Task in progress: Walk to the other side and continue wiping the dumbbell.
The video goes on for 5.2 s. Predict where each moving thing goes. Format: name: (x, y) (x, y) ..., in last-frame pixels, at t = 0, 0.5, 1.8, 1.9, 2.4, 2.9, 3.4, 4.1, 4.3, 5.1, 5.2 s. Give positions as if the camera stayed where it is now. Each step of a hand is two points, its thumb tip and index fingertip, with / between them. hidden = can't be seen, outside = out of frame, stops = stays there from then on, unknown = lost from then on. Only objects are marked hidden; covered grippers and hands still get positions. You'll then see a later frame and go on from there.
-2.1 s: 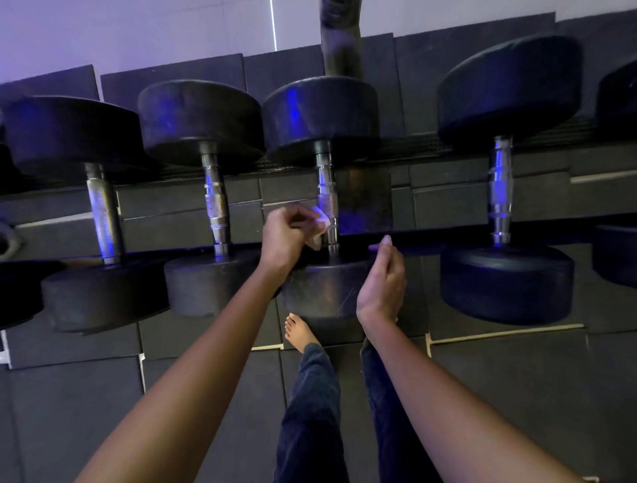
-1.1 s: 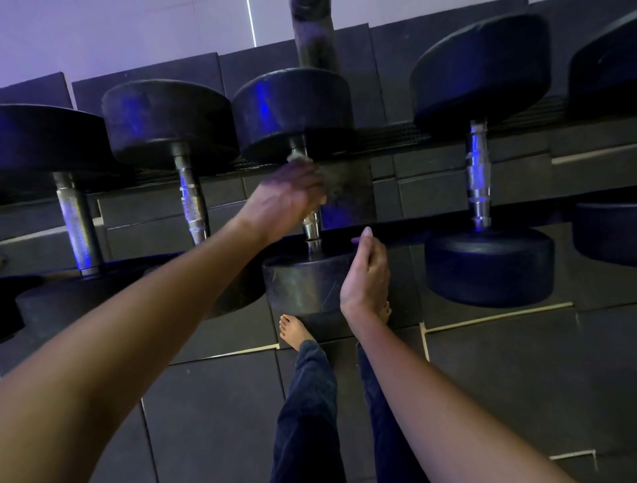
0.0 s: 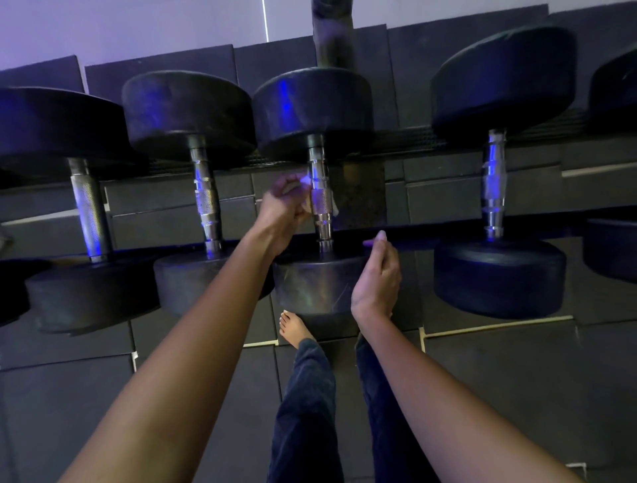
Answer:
small white wipe: (309, 194) (310, 221) (545, 208) (526, 214) (512, 221) (501, 227) (474, 221) (479, 167) (500, 141) (488, 142) (491, 139)
left hand: (309, 190)/(306, 182) (311, 217)/(308, 212) (545, 212)/(552, 207) (526, 215)/(537, 213) (519, 224)/(498, 230) (496, 235)/(501, 235) (466, 227)/(477, 221) (477, 170)/(482, 166) (505, 159)/(504, 150) (502, 165)/(495, 144) (506, 169)/(505, 148)
right hand: (384, 239)/(364, 241) (388, 238)/(366, 241) (587, 246)/(573, 244) (554, 253)/(544, 239) (542, 262)/(525, 239) (547, 262)/(532, 239) (543, 261)/(527, 242) (563, 238)/(525, 236) (562, 238)/(528, 235) (568, 238)/(528, 237) (570, 238)/(527, 237)

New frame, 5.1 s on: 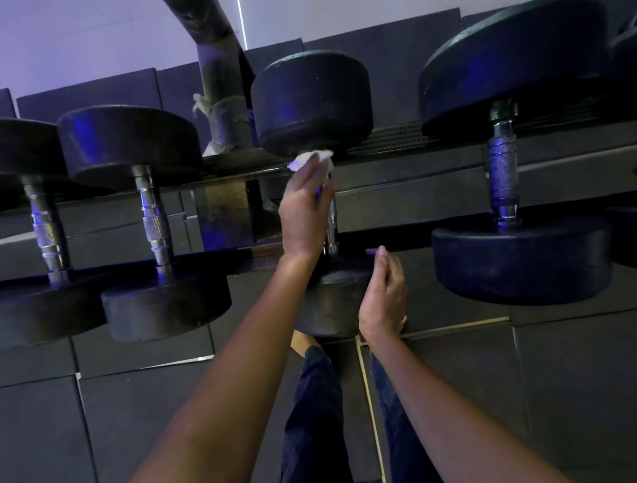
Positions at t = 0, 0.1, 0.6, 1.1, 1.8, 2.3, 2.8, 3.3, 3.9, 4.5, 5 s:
small white wipe: (310, 160) (316, 157) (320, 158) (308, 189) (337, 210) (334, 185) (326, 187) (315, 180) (314, 216) (340, 210) (341, 204)
left hand: (327, 182)/(319, 162) (336, 186)/(334, 165) (320, 160)/(315, 161) (311, 185)/(312, 189) (338, 214)/(337, 215) (337, 188)/(337, 184) (335, 177)/(330, 171) (318, 181)/(312, 177) (316, 219)/(313, 213) (337, 220)/(335, 220) (344, 193)/(334, 195)

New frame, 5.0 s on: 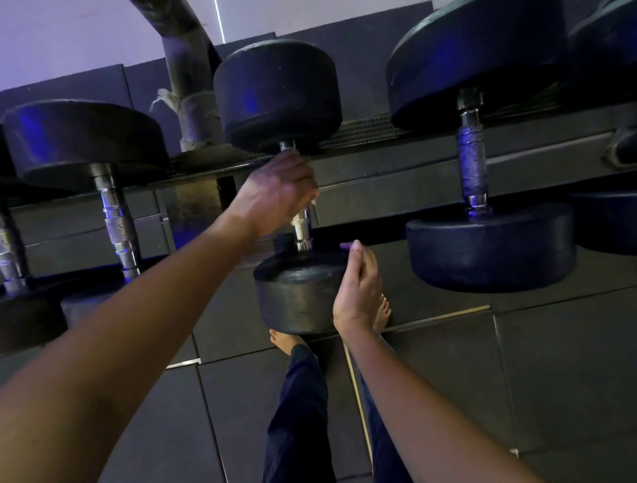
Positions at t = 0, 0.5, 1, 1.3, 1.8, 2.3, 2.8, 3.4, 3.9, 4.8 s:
small white wipe: (314, 199) (311, 237) (292, 208) (286, 211) (292, 223) (342, 256) (540, 207) (498, 194) hidden hidden
left hand: (316, 188)/(307, 190) (317, 233)/(317, 232) (294, 207)/(288, 199) (288, 205)/(295, 194) (297, 225)/(288, 219) (354, 245)/(347, 235) (545, 206)/(562, 189) (486, 201)/(489, 194) (482, 196)/(487, 196) (443, 213)/(455, 199)
right hand: (358, 247)/(342, 245) (359, 248)/(339, 244) (360, 244)/(340, 246) (361, 245)/(342, 247) (357, 245)/(341, 246) (399, 270)/(390, 275) (613, 216)/(583, 222) (548, 197)/(516, 199) (563, 198)/(531, 211) (585, 184)/(530, 199)

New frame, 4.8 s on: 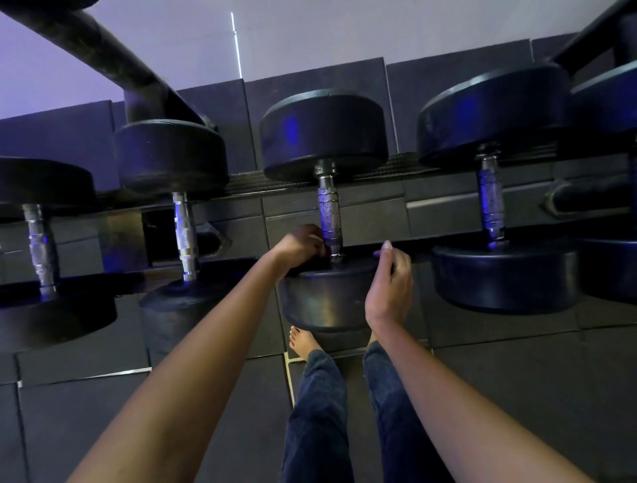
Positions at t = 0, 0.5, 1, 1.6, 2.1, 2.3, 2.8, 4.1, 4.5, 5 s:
small white wipe: hidden (314, 183) (339, 183) (334, 173) (319, 179) (330, 182) (328, 196) (336, 187) (325, 193) (315, 190)
left hand: (317, 256)/(325, 245) (312, 193)/(311, 186) (318, 192)/(321, 184) (349, 201)/(351, 175) (320, 186)/(317, 181) (314, 188)/(319, 187) (327, 199)/(322, 195) (334, 198)/(337, 193) (331, 198)/(326, 194) (317, 201)/(317, 196)

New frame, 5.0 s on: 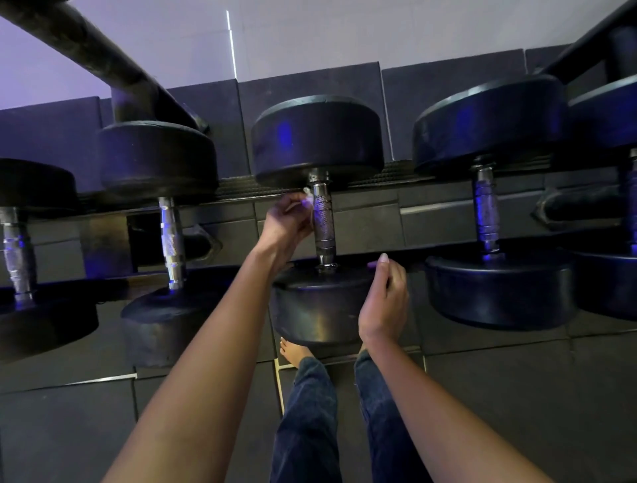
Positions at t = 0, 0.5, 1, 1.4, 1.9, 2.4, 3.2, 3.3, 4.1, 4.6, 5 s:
small white wipe: (309, 197) (325, 228) (313, 210) (336, 229) (322, 199) (311, 208) (447, 257) (490, 260) (526, 232) (505, 206) (510, 250)
left hand: (310, 209)/(310, 204) (328, 236)/(325, 231) (333, 235)/(337, 236) (336, 236)/(334, 238) (329, 209)/(328, 204) (315, 217)/(312, 214) (448, 252)/(448, 246) (490, 252)/(492, 249) (529, 236)/(518, 239) (505, 239)/(495, 241) (518, 249)/(504, 246)
right hand: (388, 261)/(367, 266) (390, 262)/(367, 266) (388, 261)/(368, 263) (387, 260)/(367, 263) (387, 261)/(368, 262) (388, 259)/(371, 266) (473, 276)/(451, 291) (519, 276)/(491, 289) (552, 252)/(539, 254) (570, 241)/(544, 243) (567, 243)/(541, 244)

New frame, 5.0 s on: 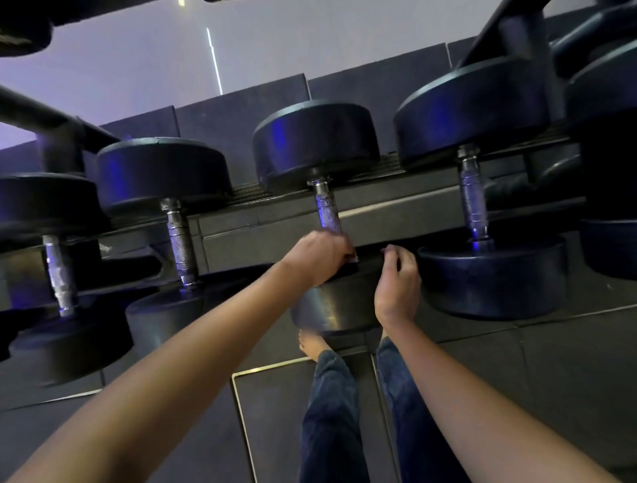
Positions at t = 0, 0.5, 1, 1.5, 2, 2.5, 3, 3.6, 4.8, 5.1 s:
small white wipe: (351, 257) (327, 256) (322, 256) (313, 186) (321, 186) (329, 186) (320, 236) (338, 238) (310, 191) (311, 191)
left hand: (353, 256)/(351, 253) (322, 260)/(329, 252) (321, 259)/(319, 248) (313, 194)/(312, 191) (319, 195)/(319, 188) (328, 198)/(328, 189) (323, 235)/(321, 233) (342, 234)/(340, 232) (311, 200)/(311, 195) (313, 198)/(316, 194)

